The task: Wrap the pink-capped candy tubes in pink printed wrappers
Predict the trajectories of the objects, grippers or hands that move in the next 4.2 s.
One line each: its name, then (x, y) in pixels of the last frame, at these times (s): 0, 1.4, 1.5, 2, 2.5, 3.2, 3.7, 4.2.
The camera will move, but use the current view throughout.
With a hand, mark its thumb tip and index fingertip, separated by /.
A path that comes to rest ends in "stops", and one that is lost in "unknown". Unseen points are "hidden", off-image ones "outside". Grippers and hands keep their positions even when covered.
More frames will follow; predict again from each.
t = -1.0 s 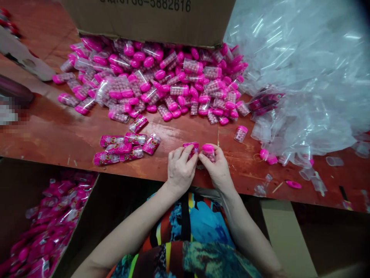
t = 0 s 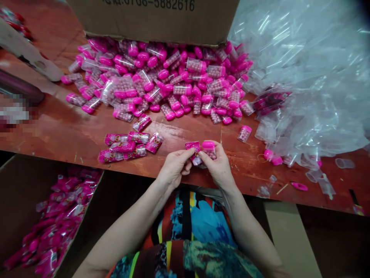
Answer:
pink-capped candy tube: (209, 149) (198, 156) (199, 158) (204, 159) (196, 156) (193, 152) (151, 140) (155, 143)
pink printed wrapper: (194, 151) (189, 148) (189, 147) (191, 148) (185, 139) (190, 146) (150, 140) (155, 143)
left hand: (198, 148)/(193, 160) (187, 139)/(185, 150) (186, 139)/(184, 150) (189, 140)/(187, 149) (198, 146)/(192, 156) (198, 152)/(197, 164) (155, 143)/(154, 141) (176, 157)/(179, 152)
right hand: (198, 151)/(205, 144) (203, 156)/(201, 147) (206, 157)/(200, 148) (196, 162)/(205, 150) (201, 163)/(202, 149) (200, 157)/(201, 146) (186, 137)/(181, 131) (168, 119)/(163, 115)

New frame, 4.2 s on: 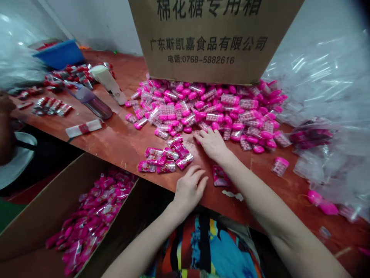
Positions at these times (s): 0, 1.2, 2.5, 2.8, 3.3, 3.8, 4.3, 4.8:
pink-capped candy tube: hidden (256, 181) (246, 180) (246, 182) (232, 184) (230, 187) (232, 188) (236, 190)
pink printed wrapper: (220, 177) (227, 173) (225, 174) (225, 175) (222, 173) (223, 173) (221, 173) (219, 173)
left hand: (206, 178)/(209, 173) (225, 174)/(221, 175) (231, 176)/(221, 184) (229, 174)/(222, 186) (217, 167)/(214, 177) (222, 167)/(217, 179) (223, 170)/(218, 181) (219, 167)/(214, 177)
right hand: (200, 140)/(195, 136) (237, 181)/(241, 179) (230, 179)/(234, 177) (231, 178)/(234, 176) (230, 190)/(231, 175) (225, 193)/(232, 180) (225, 193)/(233, 180) (241, 189)/(230, 191)

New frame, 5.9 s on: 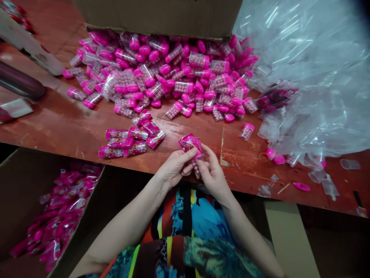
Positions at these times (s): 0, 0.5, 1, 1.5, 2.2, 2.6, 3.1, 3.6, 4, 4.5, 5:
pink-capped candy tube: (197, 162) (194, 153) (156, 138) (135, 151) stops
pink printed wrapper: (190, 145) (193, 148) (154, 138) (135, 151) stops
pink-capped candy tube: (247, 131) (247, 131) (247, 131) (234, 137) (213, 147) (214, 146) (210, 146) (205, 148) (211, 150) (211, 151) (205, 151)
pink printed wrapper: hidden hidden (193, 143) (196, 144) (198, 143) (197, 144) (187, 142) (179, 141) (194, 147) (193, 147) (185, 142)
left hand: (200, 149)/(198, 162) (199, 151)/(198, 164) (160, 139)/(172, 151) (193, 152)/(196, 149) (199, 152)/(200, 148) (198, 146)/(196, 153) (189, 143)/(184, 153) (185, 141)/(180, 149) (197, 149)/(194, 157) (199, 151)/(195, 161) (188, 140)/(185, 151)
right hand: (198, 161)/(199, 145) (198, 160)/(198, 147) (181, 157)/(179, 144) unknown

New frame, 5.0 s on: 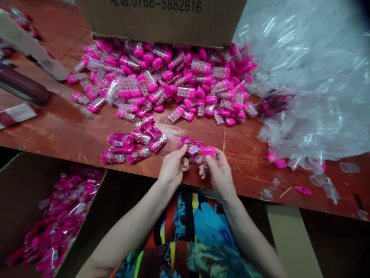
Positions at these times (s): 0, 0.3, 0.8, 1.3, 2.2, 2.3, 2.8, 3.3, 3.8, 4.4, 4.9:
pink-capped candy tube: (208, 155) (201, 157) (202, 158) (199, 158) (200, 157) (200, 157) (200, 156) (198, 155) (197, 154) (148, 138) (147, 139)
pink printed wrapper: (188, 146) (192, 145) (193, 146) (193, 144) (191, 141) (190, 141) (194, 146) (191, 145) (191, 147) (146, 139) (147, 139)
pink-capped candy tube: (176, 114) (176, 114) (176, 114) (176, 114) (176, 114) (176, 114) (176, 114) (176, 114) (176, 114) (174, 115) (190, 116)
left hand: (191, 144)/(187, 155) (193, 146)/(192, 159) (203, 152)/(199, 163) (202, 153)/(201, 163) (200, 148)/(199, 160) (199, 148)/(199, 160) (201, 155)/(201, 166) (197, 150)/(196, 161) (198, 154)/(197, 168) (162, 140)/(175, 148) (197, 159)/(200, 156)
right hand: (208, 154)/(208, 152) (201, 156)/(201, 147) (196, 165)/(202, 146) (199, 165)/(203, 147) (197, 164)/(200, 151) (199, 163)/(201, 151) (200, 161)/(202, 146) (194, 166)/(199, 147) (199, 163)/(199, 147) (174, 112)/(179, 108) (189, 123)/(188, 113)

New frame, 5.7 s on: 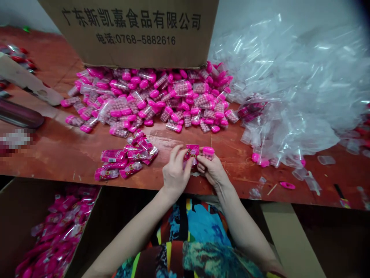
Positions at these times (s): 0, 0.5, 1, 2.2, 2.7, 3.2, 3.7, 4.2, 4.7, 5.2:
pink-capped candy tube: (207, 153) (209, 152) (212, 151) (200, 156) (197, 158) (195, 163) (194, 162) (191, 162) (190, 161) (188, 158)
pink printed wrapper: (191, 154) (192, 154) (187, 156) (186, 156) (182, 153) (183, 153) (182, 149) (181, 148) (180, 150) (181, 153)
left hand: (192, 158)/(189, 150) (195, 152)/(189, 160) (189, 150)/(184, 160) (190, 151)/(187, 157) (188, 149)/(184, 159) (194, 152)/(191, 164) (194, 152)/(191, 164) (192, 154)/(193, 163) (192, 155)/(192, 166) (192, 157)/(192, 167)
right hand: (196, 156)/(199, 151) (196, 153)/(200, 146) (201, 151)/(203, 145) (204, 157)/(199, 150) (199, 163)/(203, 155) (194, 167)/(197, 156) (197, 166)/(195, 158) (191, 167)/(196, 150) (192, 167)/(196, 150) (190, 169)/(195, 151)

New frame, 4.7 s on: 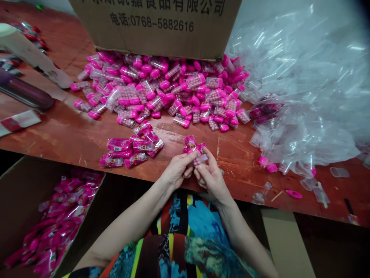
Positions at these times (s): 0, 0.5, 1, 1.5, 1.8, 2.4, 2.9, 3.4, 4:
pink-capped candy tube: (199, 158) (196, 154) (186, 156) (168, 156) (151, 153) stops
pink printed wrapper: (191, 144) (191, 147) (184, 152) (166, 156) (151, 153) stops
pink printed wrapper: (202, 148) (202, 148) (202, 148) (194, 154) (192, 152) (190, 152) (174, 145) (184, 146) (170, 148)
left hand: (199, 151)/(197, 162) (199, 153)/(197, 163) (190, 161)/(188, 173) (179, 151)/(185, 167) (201, 157)/(197, 162) (196, 152)/(191, 160) (179, 145)/(172, 155) (187, 144)/(180, 155) (175, 144)/(171, 151)
right hand: (198, 164)/(202, 147) (195, 165)/(202, 147) (188, 162)/(187, 150) (205, 153)/(206, 154) (202, 156)/(202, 158) (196, 153)/(198, 149) (194, 157)/(194, 153) (186, 122)/(182, 119) (180, 140)/(170, 136)

